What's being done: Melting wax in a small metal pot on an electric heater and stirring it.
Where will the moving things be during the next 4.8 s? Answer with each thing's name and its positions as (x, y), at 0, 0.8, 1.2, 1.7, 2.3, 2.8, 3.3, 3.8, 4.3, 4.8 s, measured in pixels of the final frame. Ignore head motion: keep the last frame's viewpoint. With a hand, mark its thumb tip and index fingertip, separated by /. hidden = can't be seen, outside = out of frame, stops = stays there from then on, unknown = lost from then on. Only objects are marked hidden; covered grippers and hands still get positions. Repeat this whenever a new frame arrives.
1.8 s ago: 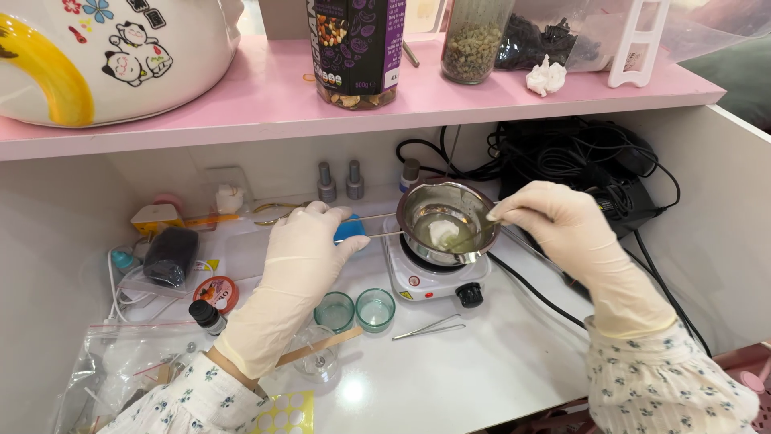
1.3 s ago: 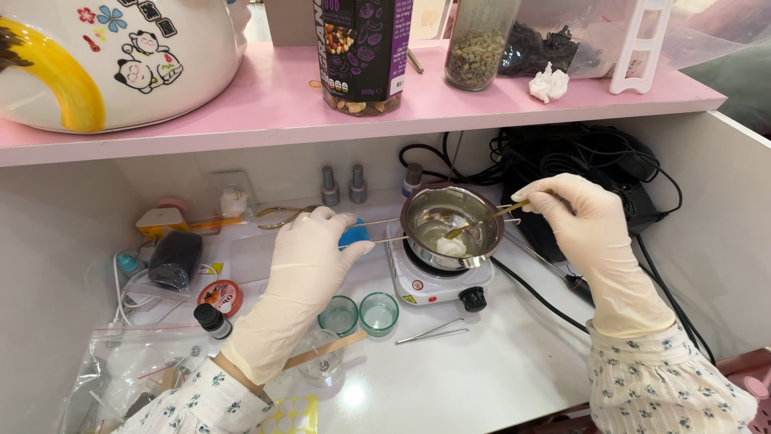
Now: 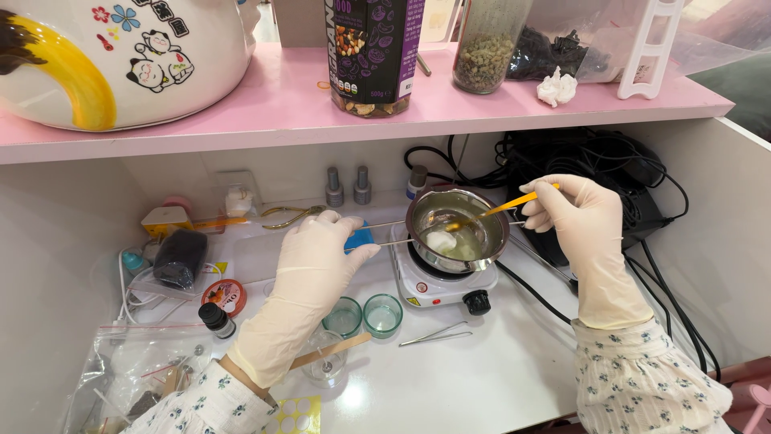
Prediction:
gold stirring spoon: (496, 210) (484, 224) (489, 225) (486, 233) (496, 228) (494, 241) (483, 230) (495, 221) (488, 213) (495, 226)
right hand: (540, 189)/(531, 189) (522, 199)/(510, 203) (520, 211)/(510, 214) (512, 211)/(505, 220) (531, 205)/(522, 209) (521, 217)/(514, 222) (507, 219)/(497, 219) (515, 214)/(507, 214) (508, 213)/(496, 211) (515, 217)/(506, 220)

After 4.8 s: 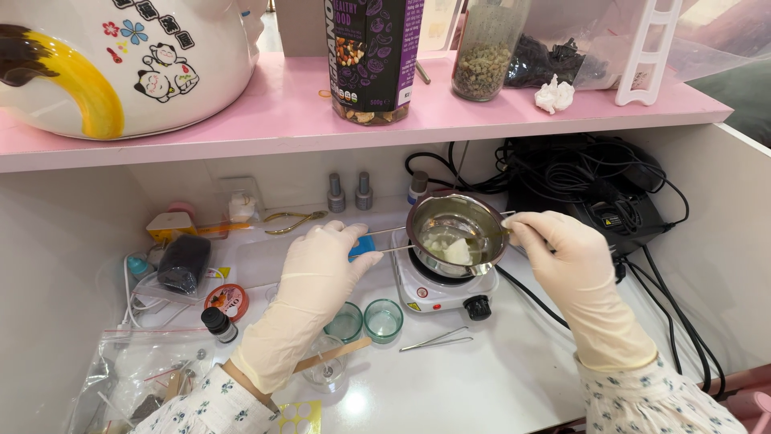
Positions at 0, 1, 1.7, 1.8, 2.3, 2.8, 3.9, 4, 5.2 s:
left hand: (380, 256)/(366, 232) (490, 349)/(469, 331) (475, 350)/(477, 299) (475, 350)/(477, 299) (476, 349)/(479, 300) (483, 354)/(473, 306) (340, 267)/(324, 235) stops
right hand: (516, 222)/(507, 225) (534, 233)/(525, 218) (531, 235)/(523, 219) (517, 240)/(508, 227) (507, 242)/(498, 228) (528, 234)/(518, 226) (537, 221)/(519, 230) (539, 215)/(520, 223) (538, 216)/(527, 217)

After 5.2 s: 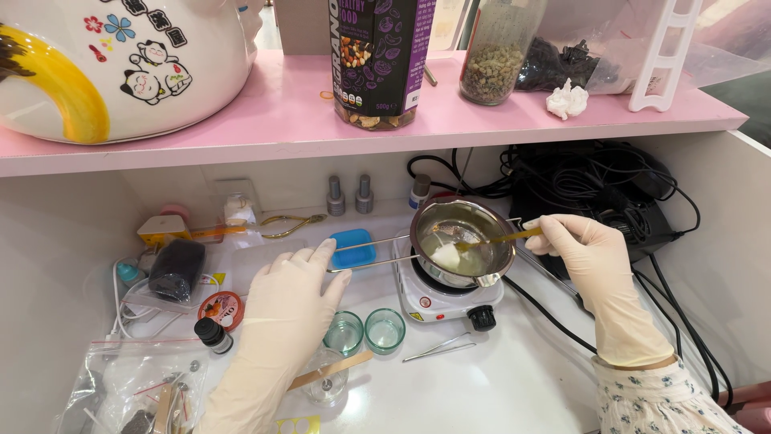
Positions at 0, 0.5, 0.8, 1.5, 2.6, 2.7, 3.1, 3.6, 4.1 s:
gold stirring spoon: (504, 239) (498, 242) (493, 238) (487, 250) (494, 244) (493, 246) (494, 241) (508, 238) (504, 246)
right hand: (546, 223)/(534, 223) (544, 225)/(531, 225) (541, 223)/(529, 222) (516, 246)/(511, 239) (519, 240)/(515, 232) (526, 238)/(517, 233) (527, 236)/(522, 229) (542, 235)/(536, 228) (531, 247)/(525, 235)

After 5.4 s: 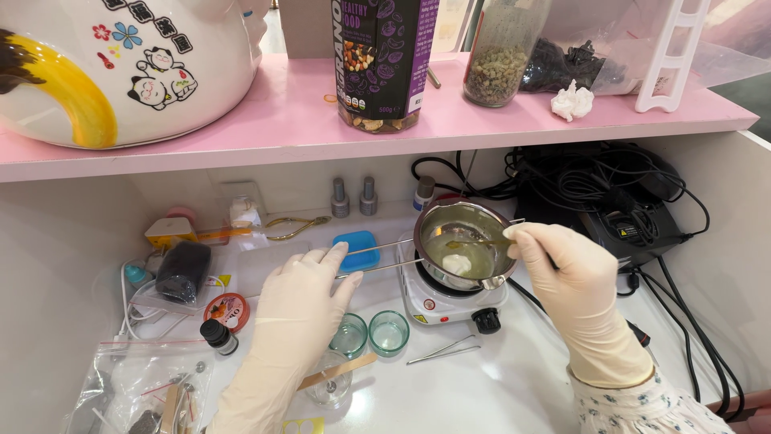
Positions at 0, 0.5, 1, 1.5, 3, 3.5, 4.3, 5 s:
gold stirring spoon: (496, 242) (488, 249) (498, 256) (500, 237) (497, 259) (518, 251) (510, 250) (512, 243)
left hand: (356, 278)/(342, 247) (355, 279)/(340, 248) (356, 279)/(341, 247) (354, 280)/(340, 249) (364, 276)/(353, 241) (479, 356)/(490, 315) (481, 356)/(492, 312) (374, 282)/(364, 237)
right hand: (519, 237)/(515, 229) (507, 244)/(507, 234) (524, 243)/(521, 240) (520, 242)/(519, 230) (527, 262)/(525, 252) (547, 262)/(543, 246) (544, 248)/(543, 240) (550, 221)/(540, 226)

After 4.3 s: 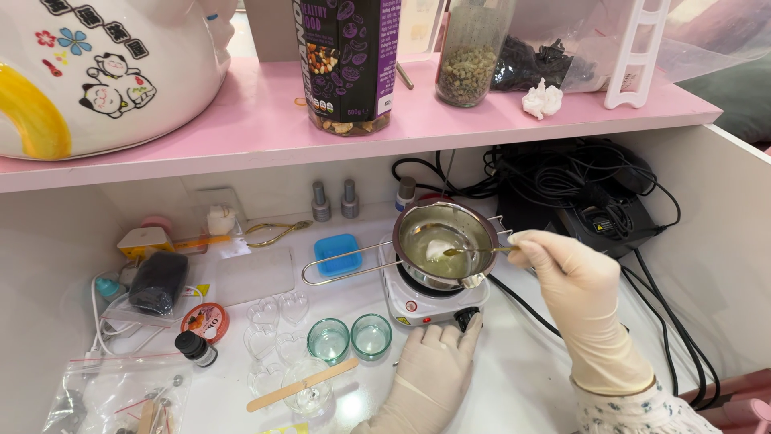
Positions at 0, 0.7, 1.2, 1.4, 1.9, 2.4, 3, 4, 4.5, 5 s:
left hand: (465, 356)/(475, 312) (356, 285)/(345, 240) (356, 279)/(346, 238) (357, 281)/(346, 238) (362, 279)/(346, 237) (363, 281)/(347, 239) stops
right hand: (522, 247)/(521, 238) (528, 219)/(519, 225) (524, 224)/(515, 225) (524, 230)/(515, 228) (523, 216)/(512, 221) (504, 248)/(501, 240) (521, 251)/(517, 241) (519, 250)/(513, 243) (535, 218)/(523, 226) (527, 214)/(520, 212)

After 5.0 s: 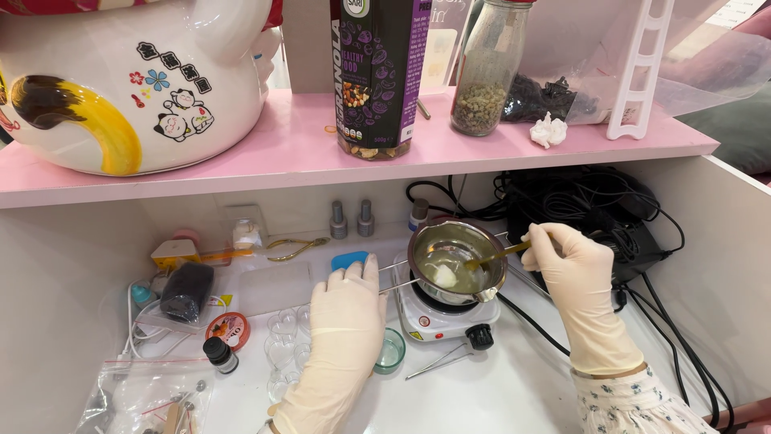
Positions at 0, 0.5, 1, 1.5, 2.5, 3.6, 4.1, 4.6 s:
gold stirring spoon: (504, 253) (494, 257) (502, 243) (489, 257) (509, 235) (500, 247) (489, 260) (484, 247)
right hand: (534, 233)/(528, 232) (539, 231)/(527, 234) (534, 230)/(527, 230) (532, 231)/(520, 238) (543, 220)/(537, 223) (533, 227)/(526, 231) (530, 231)/(518, 243) (528, 221)/(515, 228)

